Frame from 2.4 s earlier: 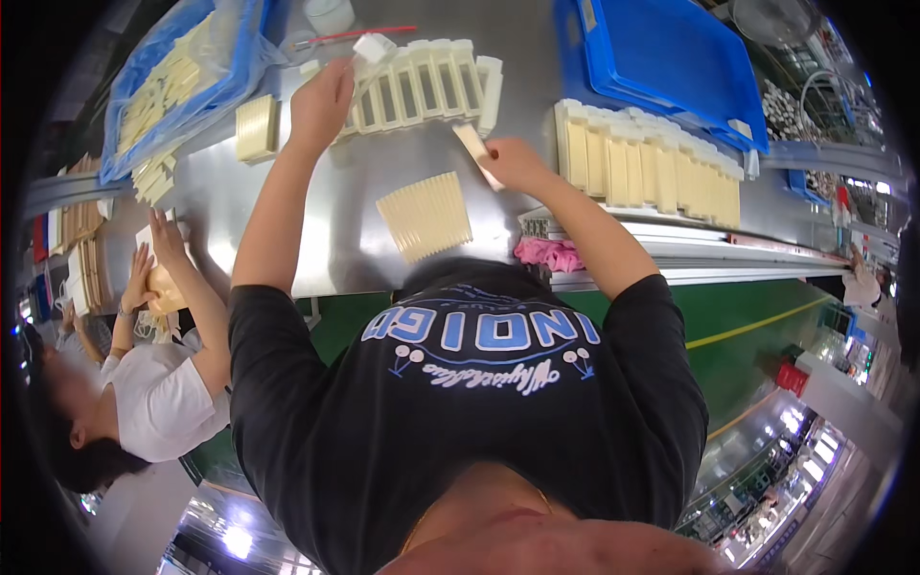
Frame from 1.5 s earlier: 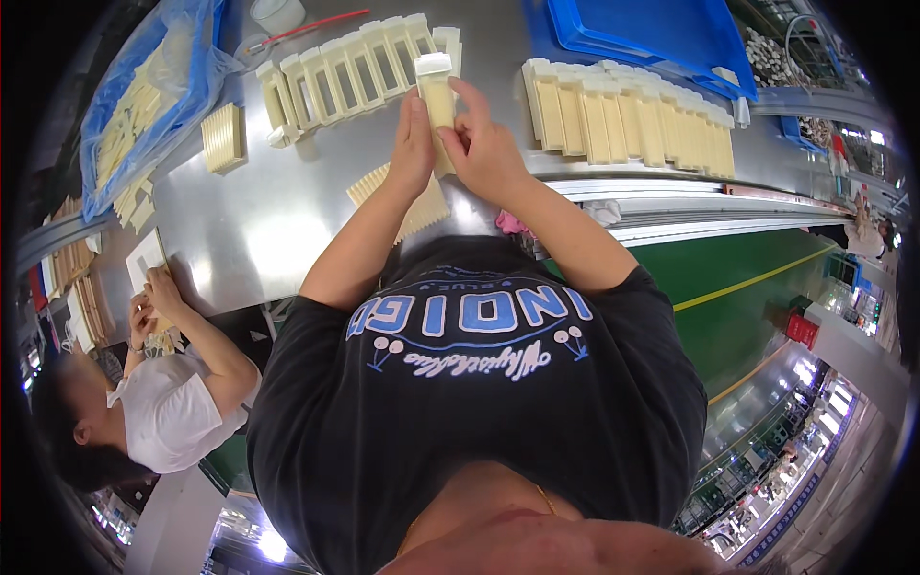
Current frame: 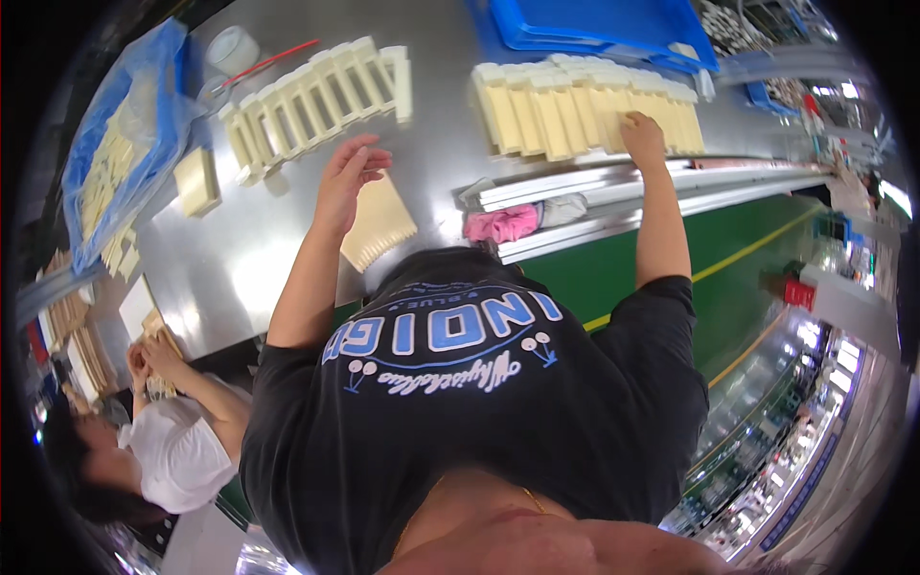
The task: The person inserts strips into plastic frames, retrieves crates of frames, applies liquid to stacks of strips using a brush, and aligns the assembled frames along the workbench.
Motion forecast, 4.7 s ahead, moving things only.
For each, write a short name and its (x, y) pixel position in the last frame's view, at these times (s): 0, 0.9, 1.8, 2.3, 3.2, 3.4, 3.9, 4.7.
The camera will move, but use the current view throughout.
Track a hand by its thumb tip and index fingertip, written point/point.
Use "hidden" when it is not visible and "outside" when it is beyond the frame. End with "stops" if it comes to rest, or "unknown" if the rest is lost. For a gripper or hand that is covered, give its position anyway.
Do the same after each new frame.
open white crate of frames: hidden (423, 490) (431, 457) (438, 454) (440, 459) (434, 460) (429, 449) (428, 440)
left hand: (361, 147)/(374, 137) (312, 189)/(311, 184) (469, 512)/(475, 528) (487, 511)/(497, 527) (472, 504)/(468, 513) stops
right hand: (625, 124)/(628, 113) (403, 136)/(417, 132) (421, 218)/(413, 212) (445, 207)/(434, 204) (448, 427)/(434, 444) (449, 423)/(432, 437) (451, 406)/(437, 425) (468, 395)/(450, 416)

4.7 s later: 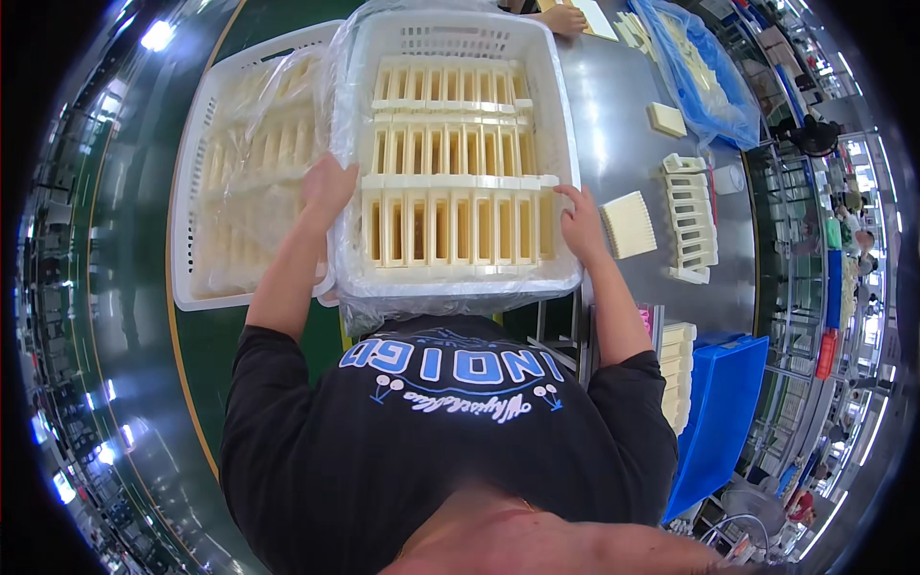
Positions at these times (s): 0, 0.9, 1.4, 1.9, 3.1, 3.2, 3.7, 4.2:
open white crate of frames: (454, 165) (453, 168) (488, 163) (482, 161) (545, 160) stops
plastic-covered white crate of frames: (256, 172) (256, 191) (309, 195) (306, 163) (378, 131) stops
left hand: (354, 164)/(332, 163) (357, 164)/(339, 168) (209, 205)/(194, 204) (217, 205)/(212, 206) (617, 247)/(640, 227) (631, 229)/(639, 209) (618, 225)/(611, 217) (616, 225)/(608, 213)
right hand: (570, 212)/(558, 189) (580, 212)/(572, 186) (581, 213)/(583, 189) (576, 219)/(585, 199) (636, 277)/(635, 277) (631, 266)/(627, 270) (621, 259)/(615, 261) (623, 254)/(630, 262)

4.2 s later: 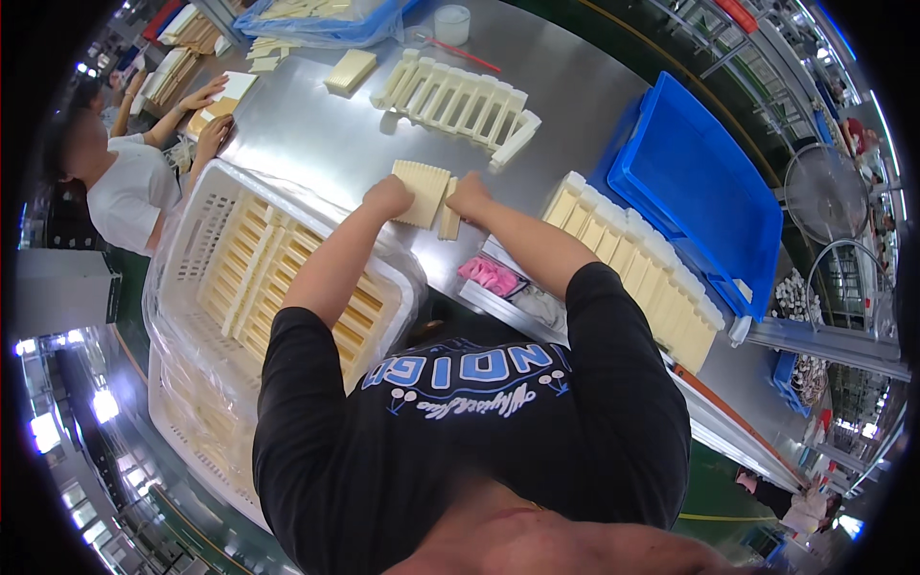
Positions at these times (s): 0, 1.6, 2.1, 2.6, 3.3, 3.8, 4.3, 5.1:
white plastic frame: (515, 141) (536, 125) (571, 164) (580, 217) (575, 201) (579, 204) (581, 205) (665, 292)
cream strip: (450, 208) (583, 224) (587, 217) (597, 236) (577, 225) (581, 219) (578, 210) (660, 298)
left hand: (408, 194)/(396, 192) (515, 138)/(517, 131) (544, 155)/(567, 173) (574, 215)/(580, 225) (563, 205)/(574, 200) (561, 206)/(572, 196) (573, 226)/(574, 220) (506, 195)/(516, 180)
right hand: (450, 196)/(466, 187) (593, 214)/(591, 213) (605, 212)/(594, 204) (615, 229)/(601, 216) (584, 222)/(609, 204) (584, 220)/(612, 201) (576, 228)/(592, 204) (652, 298)/(666, 293)

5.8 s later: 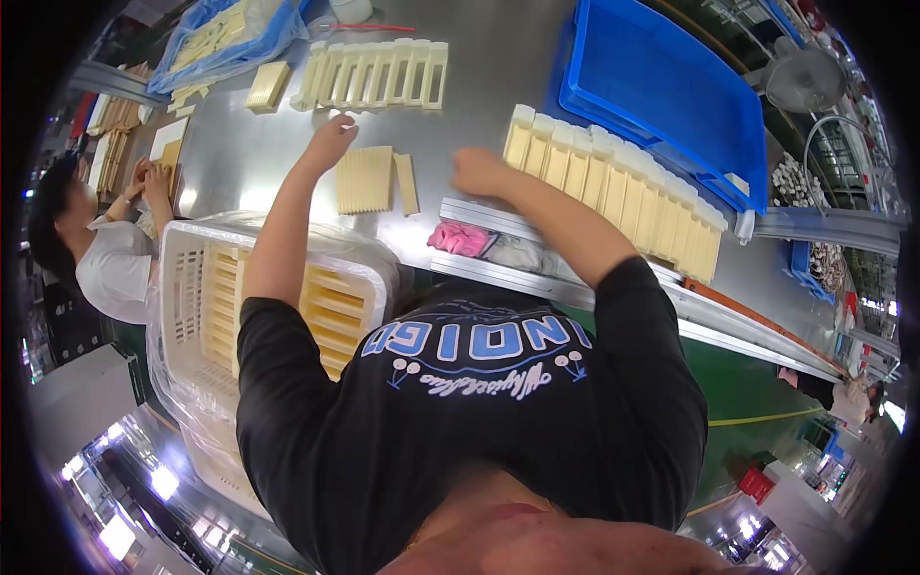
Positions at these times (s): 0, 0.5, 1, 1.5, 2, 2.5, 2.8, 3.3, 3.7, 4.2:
white plastic frame: (309, 76) (312, 74) (304, 69) (374, 130) (446, 135) (432, 141) (445, 155) (431, 153) (428, 150) (534, 150)
cream strip: (405, 184) (413, 176) (406, 170) (405, 134) (457, 141) (441, 151) (445, 161) (434, 165) (430, 159) (545, 163)
left hand: (353, 128)/(349, 123) (315, 105)/(313, 89) (321, 100)/(322, 86) (370, 99)/(380, 102) (466, 124)/(477, 127) (435, 132)/(436, 130) (430, 141)/(448, 136) (414, 144)/(433, 130) (428, 146)/(433, 134) (506, 161)/(523, 166)
right hand: (458, 181)/(463, 174) (411, 191)/(420, 155) (414, 184)/(415, 147) (418, 148)/(414, 139) (492, 138)/(474, 117) (475, 142)/(472, 146) (454, 168)/(456, 150) (445, 184)/(455, 133) (449, 185)/(446, 148) (526, 181)/(534, 151)

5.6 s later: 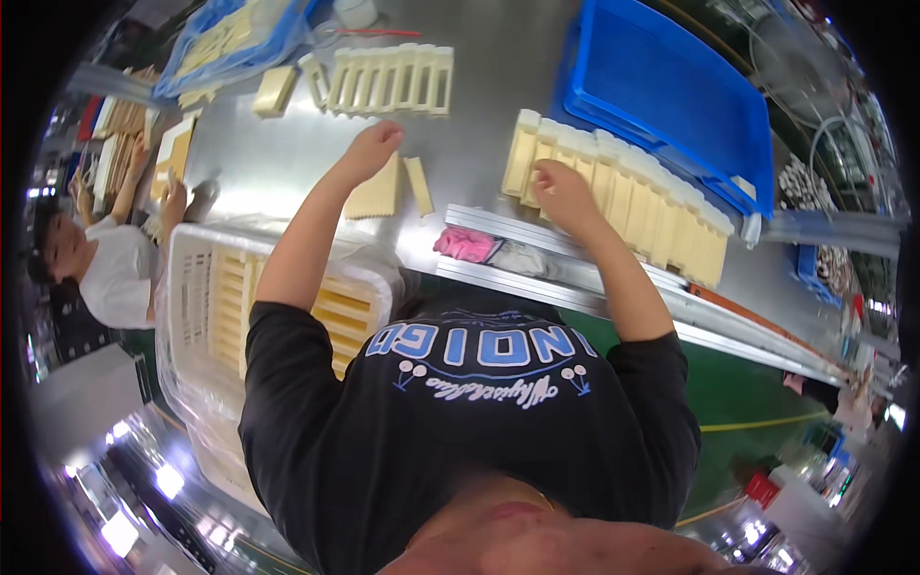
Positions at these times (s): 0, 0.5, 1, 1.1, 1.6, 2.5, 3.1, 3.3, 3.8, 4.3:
white plastic frame: (313, 81) (313, 81) (313, 81) (313, 81) (313, 81) (313, 81) (313, 81) (308, 128) (306, 116) (453, 131)
cream strip: (418, 185) (421, 183) (427, 171) (428, 168) (435, 155) (434, 168) (429, 170) (431, 170) (433, 140) (462, 152)
left hand: (400, 134)/(400, 133) (361, 137)/(355, 134) (528, 139)/(530, 145) (551, 162)/(556, 162) (371, 161)/(371, 158) (341, 143)/(338, 130) (319, 122)/(316, 112) (306, 134)/(300, 127) (315, 111)/(316, 117) (447, 118)/(454, 122)
right hand: (535, 185)/(537, 171) (428, 187)/(434, 155) (424, 184)/(414, 152) (417, 173)/(406, 147) (439, 149)/(450, 146) (439, 162)/(439, 158) (436, 172)/(439, 168) (437, 171)/(440, 167) (438, 136)/(446, 137) (462, 142)/(462, 143)

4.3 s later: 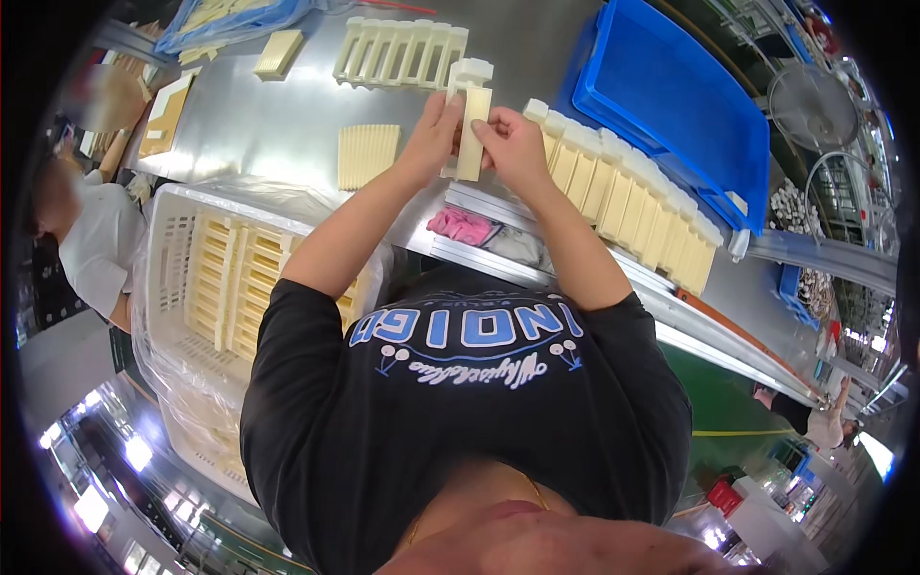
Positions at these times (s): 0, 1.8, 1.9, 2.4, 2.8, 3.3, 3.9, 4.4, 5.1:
white plastic frame: (464, 112) (682, 245) (682, 240) (670, 239) hidden hidden hidden hidden hidden
cream strip: (473, 134) (677, 251) (677, 246) (666, 245) hidden hidden hidden hidden hidden
left hand: (456, 99)/(462, 104) (476, 146)/(487, 140) (478, 146)/(488, 142) (490, 144)/(492, 141) (451, 102)/(465, 107) (437, 95)/(457, 105) (428, 96)/(450, 103) (430, 98)/(449, 106) (428, 95)/(442, 101)
right hand: (470, 125)/(470, 125) (676, 242)/(686, 230) (673, 246)/(682, 235) (658, 217)/(668, 206) (453, 166)/(446, 138) (433, 180)/(423, 162) (422, 179)/(416, 164) (425, 189)/(410, 166) (418, 183)/(401, 165)

